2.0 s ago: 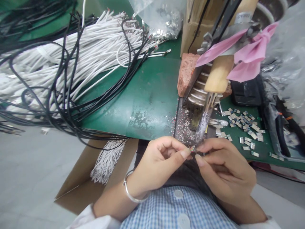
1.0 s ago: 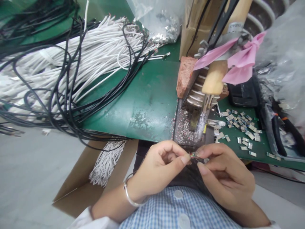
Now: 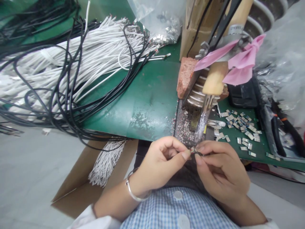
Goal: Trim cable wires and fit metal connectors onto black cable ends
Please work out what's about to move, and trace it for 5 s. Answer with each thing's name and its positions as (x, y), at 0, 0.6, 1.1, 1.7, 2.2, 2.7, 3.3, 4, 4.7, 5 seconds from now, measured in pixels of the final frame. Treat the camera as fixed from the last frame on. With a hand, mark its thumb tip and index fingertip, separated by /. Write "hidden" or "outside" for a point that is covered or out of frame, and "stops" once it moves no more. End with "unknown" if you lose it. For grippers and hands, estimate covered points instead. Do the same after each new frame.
black cable with metal connector: (190, 151) (190, 149) (191, 154) (192, 166) (190, 159) (189, 154) (190, 149) (189, 150) (190, 147) (190, 146)
left hand: (191, 152)/(185, 157) (192, 150)/(186, 154) (192, 157)/(185, 161) (187, 167)/(191, 169) (185, 164)/(188, 166) (184, 158)/(187, 161) (185, 152)/(188, 155) (185, 153)/(188, 157) (186, 150)/(188, 154) (186, 149)/(189, 153)
right hand: (199, 157)/(199, 165) (198, 154)/(197, 161) (200, 161)/(199, 172) (203, 167)/(205, 166) (201, 164)/(200, 163) (200, 163)/(199, 166) (201, 159)/(200, 162) (200, 160)/(198, 164) (202, 156)/(200, 162) (200, 156)/(199, 159)

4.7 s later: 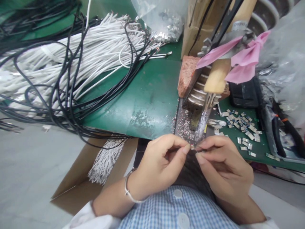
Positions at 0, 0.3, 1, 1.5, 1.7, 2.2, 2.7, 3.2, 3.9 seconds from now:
black cable with metal connector: (190, 146) (190, 145) (190, 145) (189, 148) (190, 152) (191, 159) (189, 146) (191, 146) (194, 168)
thin solder wire: (197, 151) (197, 150) (196, 150) (195, 152) (199, 159) (202, 163) (195, 150) (195, 150) hidden
left hand: (186, 149)/(188, 153) (186, 148)/(189, 152) (185, 147)/(188, 152) (183, 150)/(187, 154) (185, 154)/(188, 158) (186, 160)/(189, 164) (184, 149)/(187, 150) (183, 150)/(188, 151) (187, 168)/(190, 173)
right hand: (201, 155)/(200, 160) (200, 155)/(199, 158) (199, 155)/(198, 158) (199, 157)/(198, 161) (202, 162)/(203, 167) (205, 166)/(206, 170) (199, 155)/(198, 156) (198, 156)/(198, 157) (206, 164)/(210, 169)

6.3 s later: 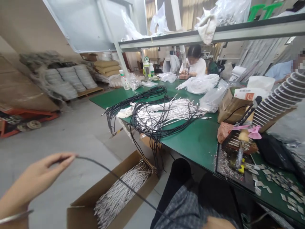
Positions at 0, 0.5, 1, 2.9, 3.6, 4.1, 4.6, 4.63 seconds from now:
black cable with metal connector: hidden hidden hidden hidden (186, 128) outside (230, 204) (230, 202)
left hand: (74, 149)/(73, 151) (147, 78)/(152, 71) (145, 157)/(149, 149) (181, 162)/(177, 157) (188, 131)/(183, 132) (230, 215)/outside (225, 201)/(227, 211) (225, 200)/(227, 209)

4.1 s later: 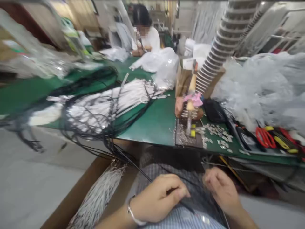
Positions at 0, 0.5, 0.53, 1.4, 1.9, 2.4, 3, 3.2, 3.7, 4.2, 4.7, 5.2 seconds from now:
black cable with metal connector: (183, 204) (187, 172) (186, 171) (186, 163) (185, 162) (185, 161) (182, 148) (183, 145) (184, 141) stops
thin solder wire: hidden hidden hidden hidden hidden hidden (194, 150) (192, 147) (191, 142) stops
left hand: (184, 185)/(186, 196) (183, 172)/(185, 179) (183, 171)/(185, 177) (183, 165)/(186, 166) (181, 166)/(185, 164) (184, 163)/(186, 165) (182, 149)/(182, 152) (183, 147)/(183, 148) (184, 143)/(185, 145) unknown
right hand: (212, 175)/(207, 185) (197, 174)/(196, 175) (197, 173)/(196, 175) (194, 157)/(197, 167) (191, 156)/(196, 169) (191, 154)/(195, 167) (197, 154)/(197, 154) (195, 151)/(195, 150) (193, 146)/(193, 145) stops

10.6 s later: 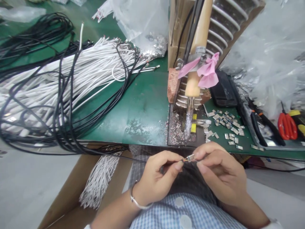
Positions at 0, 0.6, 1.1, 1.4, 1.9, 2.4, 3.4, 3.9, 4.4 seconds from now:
black cable with metal connector: (183, 161) (160, 164) (156, 160) (152, 161) (153, 163) (155, 161) (179, 171) (176, 166) (177, 167)
yellow sponge with metal clip: (195, 123) (195, 122) (198, 132) (200, 139) (203, 141) (207, 142) (197, 127) stops
red-handled scissors: (286, 123) (286, 123) (286, 123) (286, 123) (286, 123) (286, 123) (286, 123) (285, 122) (217, 189)
left hand: (180, 164)/(184, 163) (159, 167)/(161, 168) (156, 162)/(156, 167) (150, 164)/(151, 167) (153, 165)/(152, 169) (156, 162)/(155, 167) (182, 170)/(178, 181) (179, 169)/(176, 171) (178, 169)/(176, 169)
right hand: (202, 162)/(203, 169) (205, 124)/(204, 120) unknown

